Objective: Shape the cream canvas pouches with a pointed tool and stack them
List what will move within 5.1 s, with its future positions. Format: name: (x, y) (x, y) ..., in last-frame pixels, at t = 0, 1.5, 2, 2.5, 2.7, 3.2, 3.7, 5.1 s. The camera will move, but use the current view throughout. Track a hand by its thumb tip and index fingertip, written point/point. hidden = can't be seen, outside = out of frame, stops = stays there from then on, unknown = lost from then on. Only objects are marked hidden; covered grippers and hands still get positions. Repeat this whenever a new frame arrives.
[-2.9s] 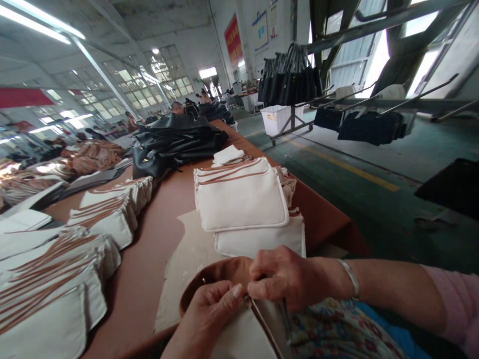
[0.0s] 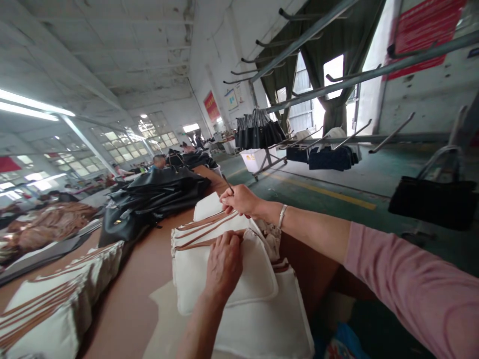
pointed metal tool with red handle: (231, 189) outside (192, 297) (194, 318) outside outside outside outside
cream canvas pouch with brown lining: (225, 274) hidden outside outside outside outside outside outside
right hand: (222, 201)/(221, 205) outside (175, 334)/(169, 312) (180, 357)/(168, 340) outside outside outside outside

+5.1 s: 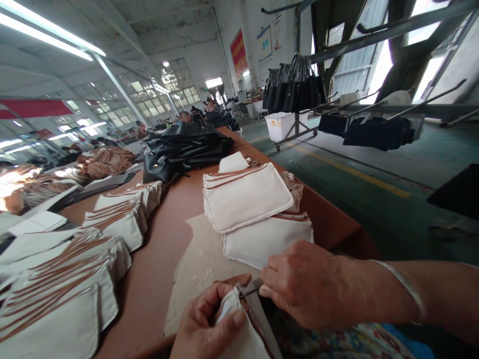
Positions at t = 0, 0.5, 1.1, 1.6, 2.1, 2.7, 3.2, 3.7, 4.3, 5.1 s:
pointed metal tool with red handle: (258, 285) (263, 297) (277, 216) (257, 269) (252, 264) (260, 261) (268, 271) (275, 271) (276, 264) (277, 254)
cream canvas pouch with brown lining: (245, 327) (251, 330) (258, 334) (249, 338) (256, 335) (253, 332) (256, 335) (247, 335) (253, 343) (263, 335)
right hand: (271, 296)/(275, 297) (270, 301)/(295, 334) (263, 231)/(267, 233) (250, 311)/(240, 292) (244, 309)/(244, 292) (249, 294)/(246, 291) (251, 299)/(247, 301) (262, 301)/(249, 283) (261, 311)/(258, 318) (259, 269)/(257, 282)

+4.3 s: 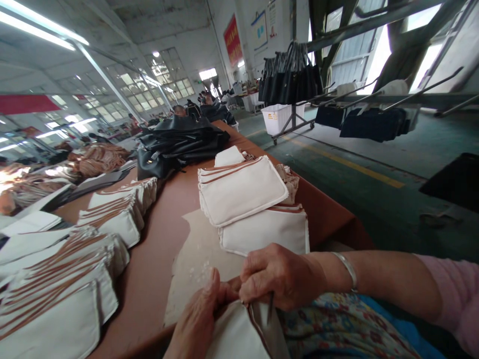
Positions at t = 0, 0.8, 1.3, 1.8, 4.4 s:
pointed metal tool with red handle: (268, 254) (269, 245) (259, 273) (266, 257) (234, 263)
cream canvas pouch with brown lining: (245, 329) (255, 321) (258, 322) (252, 318) outside
left hand: (230, 273)/(243, 305) (246, 303)/(237, 329) (243, 303)/(237, 322) (232, 288)/(232, 314) unknown
right hand: (253, 299)/(250, 306) (250, 259)/(250, 272) (250, 308)/(262, 300) (254, 291)/(261, 293) (229, 289)/(229, 280)

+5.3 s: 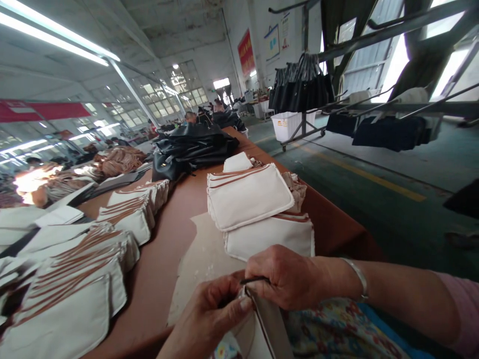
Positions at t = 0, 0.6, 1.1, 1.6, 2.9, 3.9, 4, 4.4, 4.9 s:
pointed metal tool with red handle: (258, 279) (270, 265) (291, 323) (297, 296) (295, 285) (254, 267) (254, 267) (256, 273) hidden
cream canvas pouch with brown lining: (258, 324) (257, 321) hidden hidden (261, 328) (252, 333) (252, 332) (258, 336) (251, 335)
right hand: (253, 291)/(254, 291) (267, 277)/(262, 271) (265, 316)/(292, 358) (277, 285)/(286, 314) (275, 269)/(282, 288) (251, 294)/(252, 292) (249, 303)/(251, 294) (256, 304)/(252, 302) (261, 305)/(255, 311)

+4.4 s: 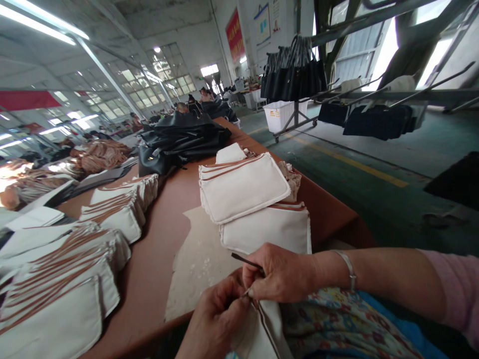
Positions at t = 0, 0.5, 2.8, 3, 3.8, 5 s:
pointed metal tool with red handle: (254, 265) hidden (232, 120) (251, 121) (306, 137) hidden
cream canvas pouch with brown lining: (258, 327) (252, 327) (195, 142) (218, 146) (226, 155) (226, 155)
cream canvas pouch with brown lining: (245, 188) (245, 188) (245, 188) (245, 188) (255, 182) hidden
left hand: (252, 296)/(246, 311) (246, 285)/(245, 309) unknown
right hand: (256, 296)/(251, 295) (261, 297)/(255, 303) (220, 111)/(224, 124) (237, 123)/(238, 130) (290, 131)/(286, 134) unknown

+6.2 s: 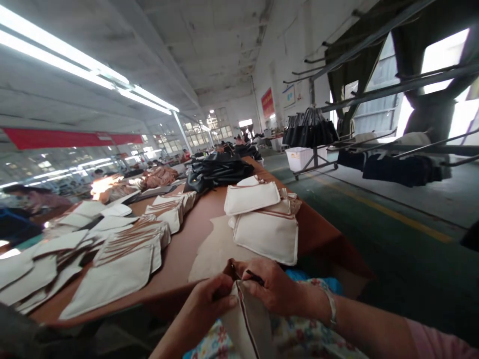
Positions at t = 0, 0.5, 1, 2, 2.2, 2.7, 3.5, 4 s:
pointed metal tool with red handle: (258, 279) (256, 263) (255, 256) (267, 274) (270, 284) (260, 259) (263, 259) (253, 249)
cream canvas pouch with brown lining: (247, 317) (239, 301) (245, 289) (247, 287) (247, 293) (253, 290) (254, 299) (253, 299)
left hand: (241, 297)/(231, 302) (234, 279)/(234, 295) (243, 269)/(243, 283) (248, 263)/(247, 285) (250, 268)/(246, 289) (251, 272)/(246, 290) (252, 273)/(248, 292) (235, 301)/(221, 308)
right hand: (247, 285)/(249, 287) (243, 274)/(246, 282) (244, 264)/(248, 270) (257, 271)/(254, 275) (259, 278)/(255, 283) (251, 269)/(258, 279) (251, 272)/(258, 279) (243, 269)/(259, 266)

